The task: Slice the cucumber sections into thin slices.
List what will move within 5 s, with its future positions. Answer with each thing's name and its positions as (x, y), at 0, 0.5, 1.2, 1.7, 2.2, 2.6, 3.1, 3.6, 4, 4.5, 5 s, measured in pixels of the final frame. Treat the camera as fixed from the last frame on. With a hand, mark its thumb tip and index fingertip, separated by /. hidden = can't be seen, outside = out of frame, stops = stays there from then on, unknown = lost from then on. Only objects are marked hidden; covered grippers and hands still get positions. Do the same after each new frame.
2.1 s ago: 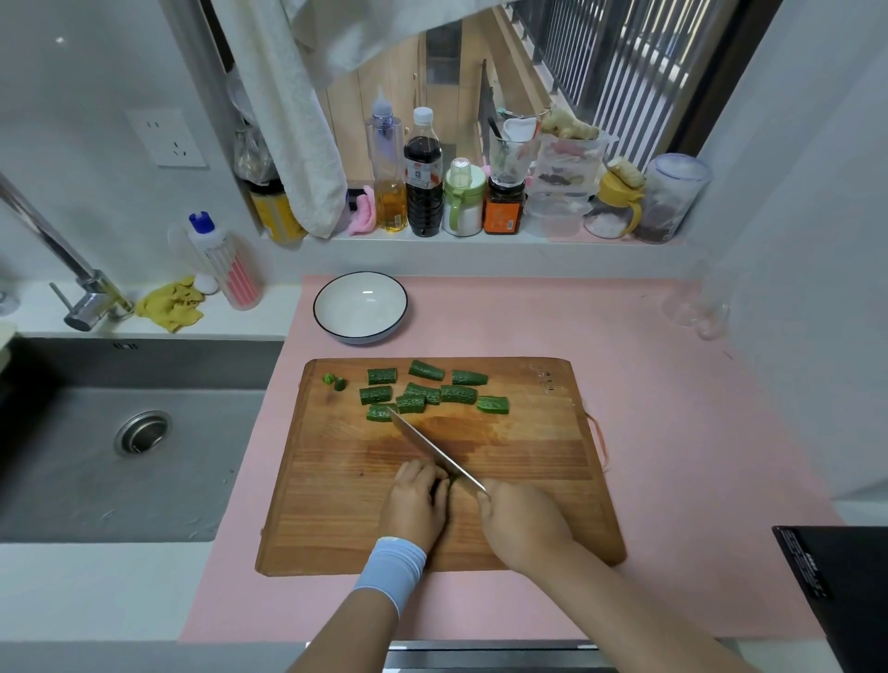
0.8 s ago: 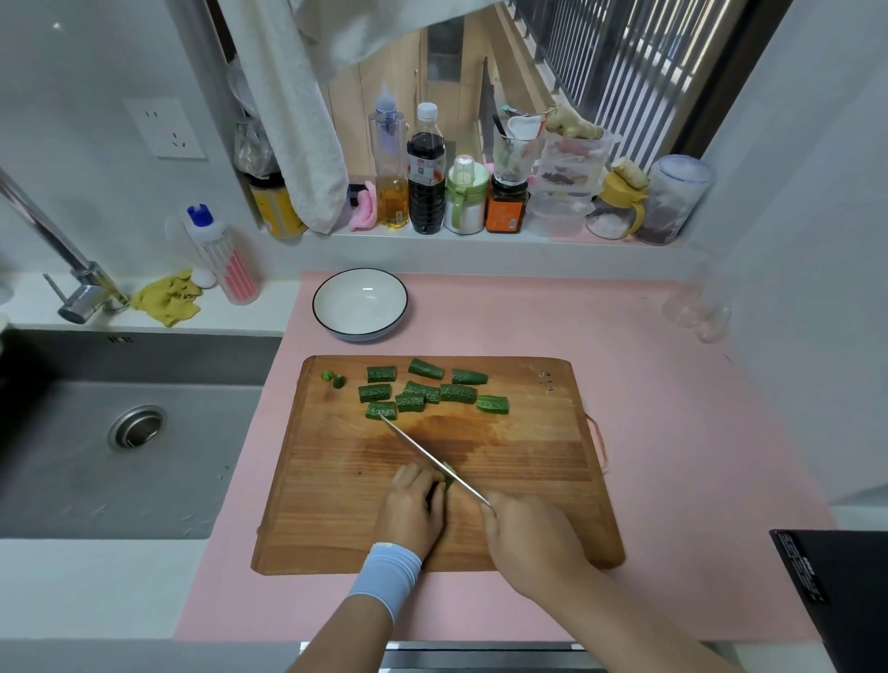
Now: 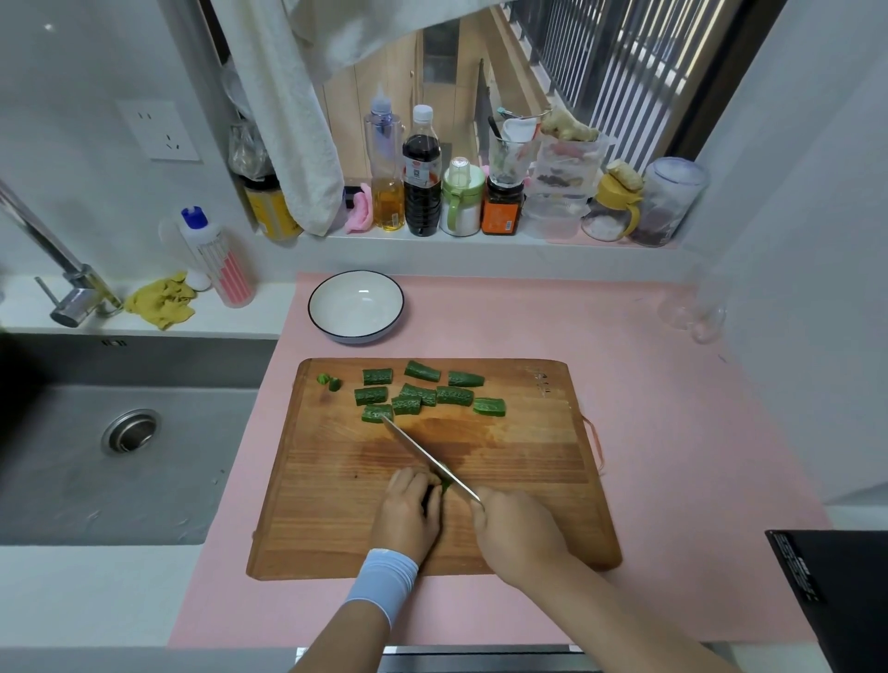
steel cleaver: (436, 463) (446, 474) (433, 472) (437, 470) (431, 469) (441, 479) (425, 462) (438, 476) (426, 465) (438, 482) (426, 464)
right hand: (475, 496)/(476, 512) (490, 508)/(489, 526) (481, 507)/(479, 521) (479, 505)/(480, 522) (472, 501)/(471, 515) (486, 512)/(484, 531) (463, 494)/(463, 506) (481, 512)/(480, 533) (465, 499)/(466, 511) (485, 517)/(484, 533) (465, 498)/(466, 515)

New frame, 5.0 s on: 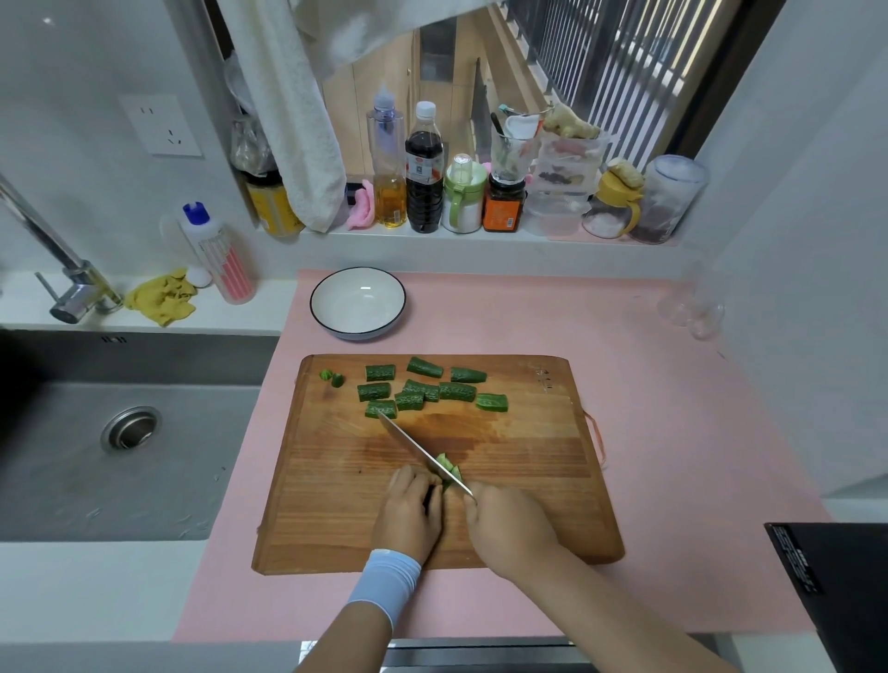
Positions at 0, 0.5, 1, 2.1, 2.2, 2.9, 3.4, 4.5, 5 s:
steel cleaver: (430, 458) (444, 474) (439, 470) (429, 462) (427, 460) (438, 480) (423, 462) (425, 463) (440, 482)
right hand: (469, 491)/(471, 509) (486, 507)/(485, 522) (478, 502)/(478, 518) (469, 497)/(468, 510) (466, 492)/(465, 501) (485, 511)/(484, 523) (463, 495)/(459, 500) (466, 496)/(465, 506) (484, 513)/(484, 530)

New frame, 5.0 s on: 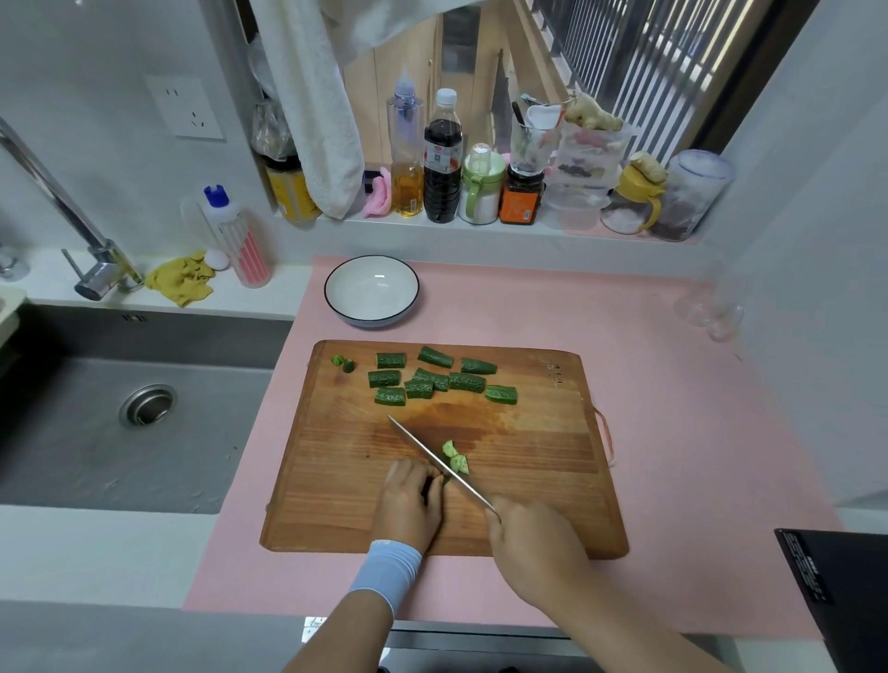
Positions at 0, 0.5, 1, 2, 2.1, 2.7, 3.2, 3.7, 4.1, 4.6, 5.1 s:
steel cleaver: (447, 469) (430, 451) (444, 467) (449, 468) (449, 468) (434, 457) (450, 467) (429, 449) (439, 460) (437, 460) (436, 437)
right hand: (489, 502)/(488, 518) (470, 486)/(465, 493) (488, 505)/(487, 524) (493, 508)/(492, 525) (490, 506)/(488, 524) (474, 491)/(472, 501) (490, 506)/(487, 525) (466, 484)/(462, 485) (480, 496)/(479, 510) (477, 495)/(476, 510) (472, 467)/(469, 488)

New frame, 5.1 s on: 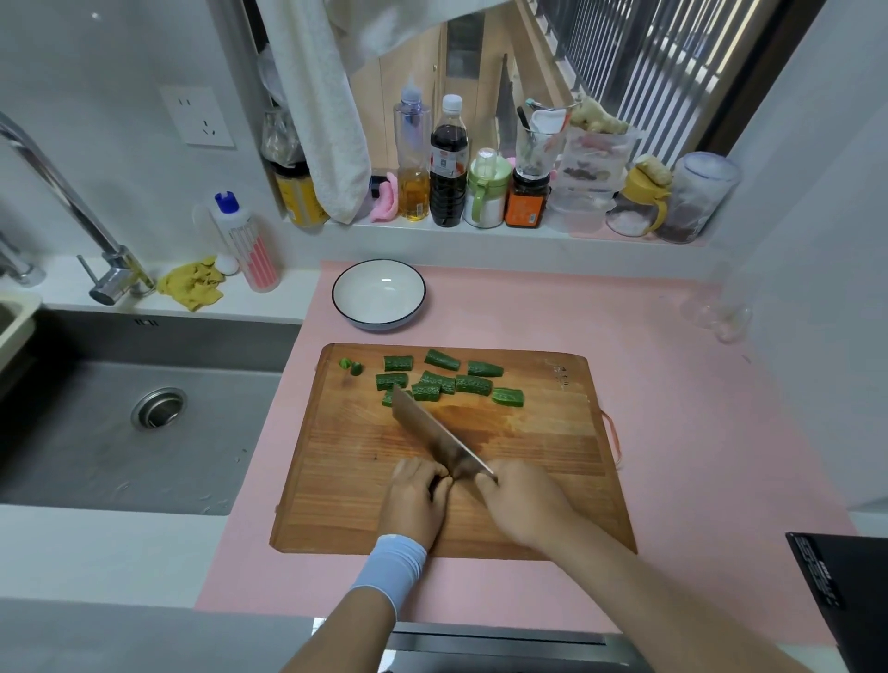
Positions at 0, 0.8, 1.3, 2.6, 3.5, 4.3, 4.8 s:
steel cleaver: (444, 440) (487, 469) (483, 473) (507, 441) (573, 383) (483, 469) (520, 439)
dark green cucumber section: (508, 397) (508, 397) (508, 397) (508, 397) (516, 386) (402, 432) (432, 433)
pile of thin cucumber slices: (467, 454) (475, 444) hidden (454, 435) (493, 434) stops
left hand: (446, 484)/(444, 480) (476, 453)/(473, 445) (480, 435)/(474, 440) (426, 421)/(432, 411) (511, 385)/(511, 372) (400, 434)/(391, 427) (430, 441)/(421, 431)
right hand: (480, 470)/(477, 491) (533, 517)/(516, 483) (526, 526)/(507, 496) (534, 472)/(526, 485) (602, 426)/(599, 449) (519, 498)/(510, 516) (555, 475)/(550, 500)

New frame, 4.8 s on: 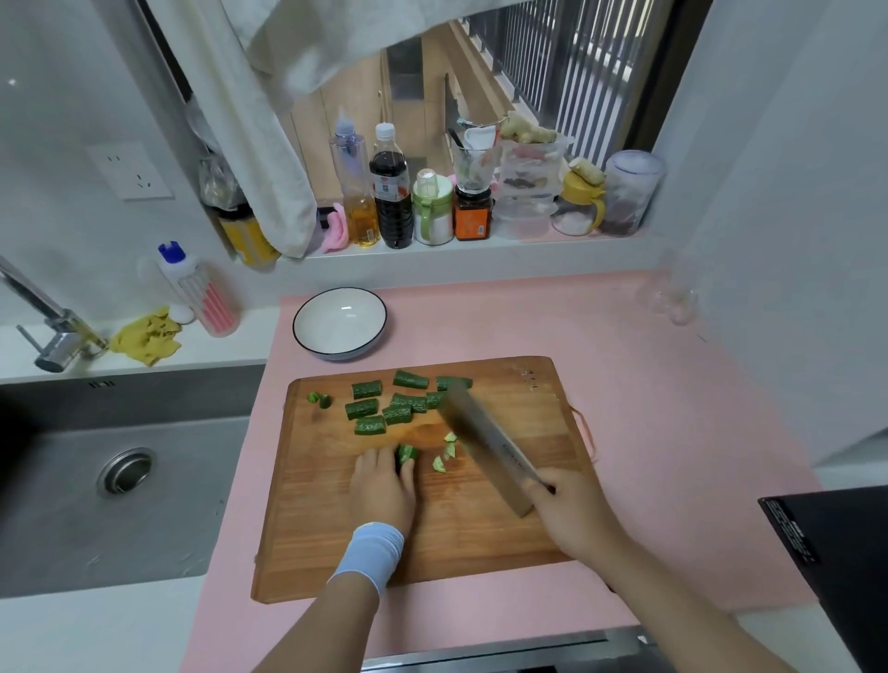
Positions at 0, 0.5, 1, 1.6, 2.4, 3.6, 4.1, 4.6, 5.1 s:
steel cleaver: (490, 448) (516, 438) (501, 435) (514, 415) (515, 401) (432, 468) (437, 472) (431, 463) (442, 472)
dark green cucumber section: (407, 455) (414, 464) (437, 464) (404, 491) (404, 491) (431, 478) stops
pile of thin cucumber slices: (447, 452) (447, 452) (447, 452) (492, 436) stops
left hand: (406, 463)/(396, 454) (415, 468)/(404, 454) (442, 460)/(435, 456) (447, 442)/(455, 425) (466, 440)/(477, 415) (424, 484)/(427, 480) stops
right hand: (528, 479)/(527, 505) (546, 465)/(542, 491) (536, 467)/(541, 496) (553, 455)/(558, 484) (552, 439)/(552, 464) (476, 494)/(480, 512) (484, 498)/(487, 516) (472, 492)/(475, 509) (485, 500)/(476, 502)

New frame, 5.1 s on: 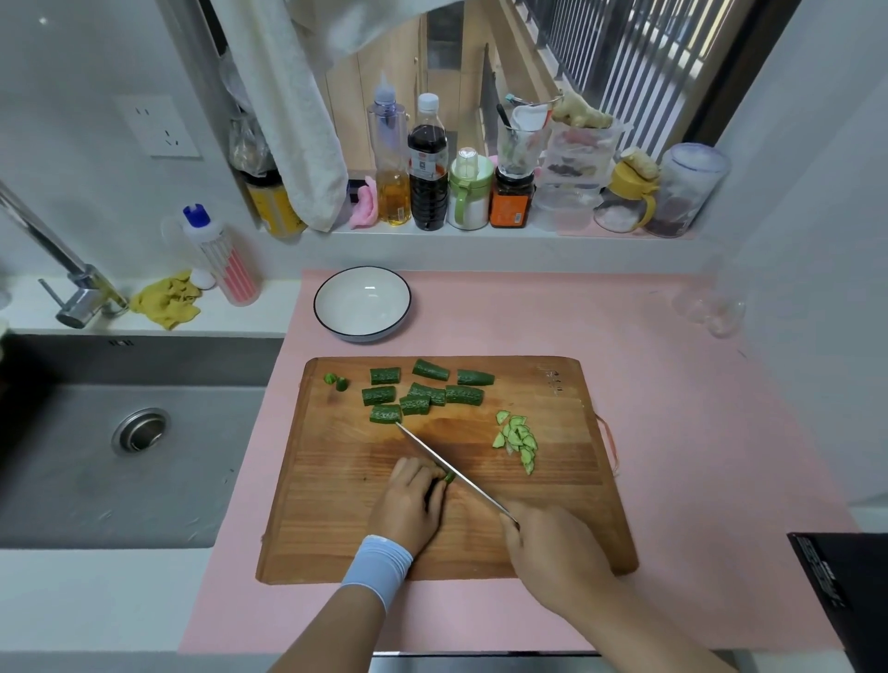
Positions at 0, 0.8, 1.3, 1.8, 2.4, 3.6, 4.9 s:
steel cleaver: (459, 473) (444, 464) (455, 476) (441, 464) (448, 474) (435, 459) (428, 461)
right hand: (503, 508)/(492, 508) (487, 503)/(487, 523) (501, 519)/(505, 547) (483, 498)/(482, 520) (492, 508)/(503, 541) (478, 494)/(487, 524) (471, 494)/(471, 515)

